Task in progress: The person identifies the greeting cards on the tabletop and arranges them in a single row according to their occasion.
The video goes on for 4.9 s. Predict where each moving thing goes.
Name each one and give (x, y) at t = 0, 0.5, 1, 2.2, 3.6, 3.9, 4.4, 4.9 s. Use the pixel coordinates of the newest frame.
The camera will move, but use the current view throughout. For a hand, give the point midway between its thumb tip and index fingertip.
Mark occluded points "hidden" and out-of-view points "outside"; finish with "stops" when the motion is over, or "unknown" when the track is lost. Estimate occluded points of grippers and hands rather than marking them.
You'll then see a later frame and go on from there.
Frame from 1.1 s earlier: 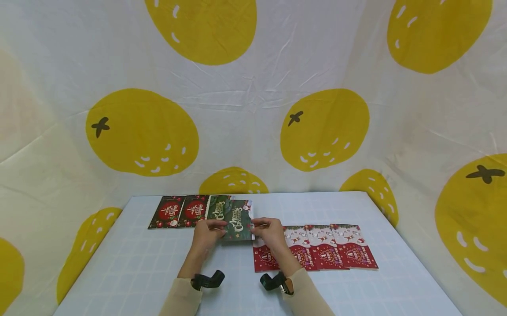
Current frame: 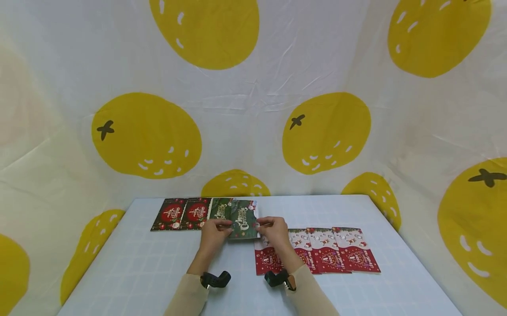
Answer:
left hand: (230, 229) (232, 219) (234, 220) stops

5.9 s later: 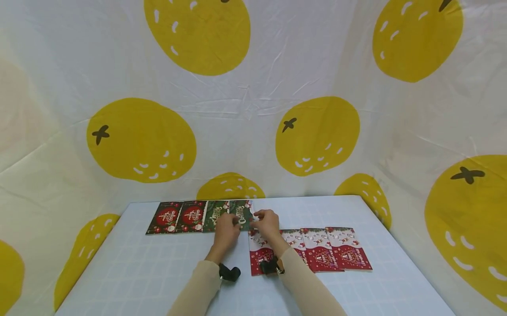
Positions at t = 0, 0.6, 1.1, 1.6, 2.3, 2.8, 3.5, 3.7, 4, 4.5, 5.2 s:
left hand: (238, 224) (248, 228) (249, 232) (249, 235) (250, 236) (250, 236) (246, 236) (246, 236) (246, 235) (244, 233) (247, 231)
right hand: (251, 221) (262, 222) (270, 228) (273, 234) (272, 235) (272, 235) (273, 234) (273, 234) (272, 231) (268, 232) (272, 229)

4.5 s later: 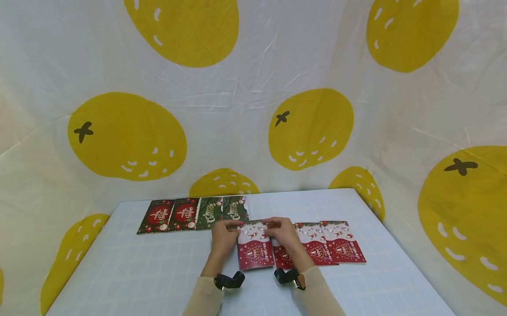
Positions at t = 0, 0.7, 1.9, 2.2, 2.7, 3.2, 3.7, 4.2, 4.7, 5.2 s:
red and white Christmas card: (254, 244) (257, 239) (260, 224) (255, 220) (252, 219) (253, 220) (255, 220) (256, 215) (258, 210) (259, 208)
left hand: (238, 230) (241, 228) (245, 234) (240, 230) (238, 230) (239, 229) (240, 229) (243, 224) (245, 219) (247, 216)
right hand: (263, 228) (266, 225) (273, 221) (267, 226) (265, 228) (266, 229) (267, 228) (269, 222) (270, 217) (271, 214)

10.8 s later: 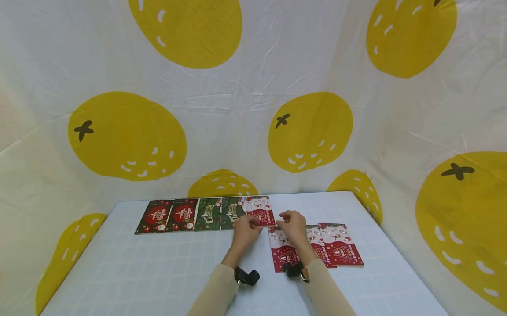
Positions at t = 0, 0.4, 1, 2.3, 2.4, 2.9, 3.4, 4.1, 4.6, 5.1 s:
red and white Christmas card: (284, 248) (284, 248) (285, 248) (283, 248) (283, 248) (282, 245) (281, 240) (277, 237) (278, 237) (283, 232)
left hand: (260, 226) (265, 232) (269, 235) (270, 237) (270, 237) (267, 234) (264, 229) (261, 227) (262, 227) (268, 230)
right hand: (278, 220) (285, 223) (294, 228) (294, 231) (294, 231) (293, 228) (289, 225) (284, 226) (286, 225) (292, 222)

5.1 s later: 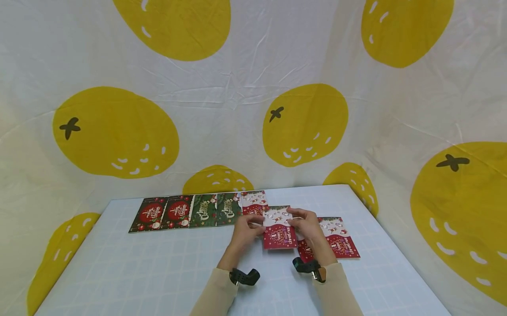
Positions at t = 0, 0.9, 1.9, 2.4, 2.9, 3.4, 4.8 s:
red and white Christmas card: (279, 227) (282, 223) (267, 211) (267, 212) (268, 213) (272, 214) (279, 204)
left hand: (264, 226) (268, 232) (255, 224) (255, 224) (256, 224) (261, 227) (268, 214)

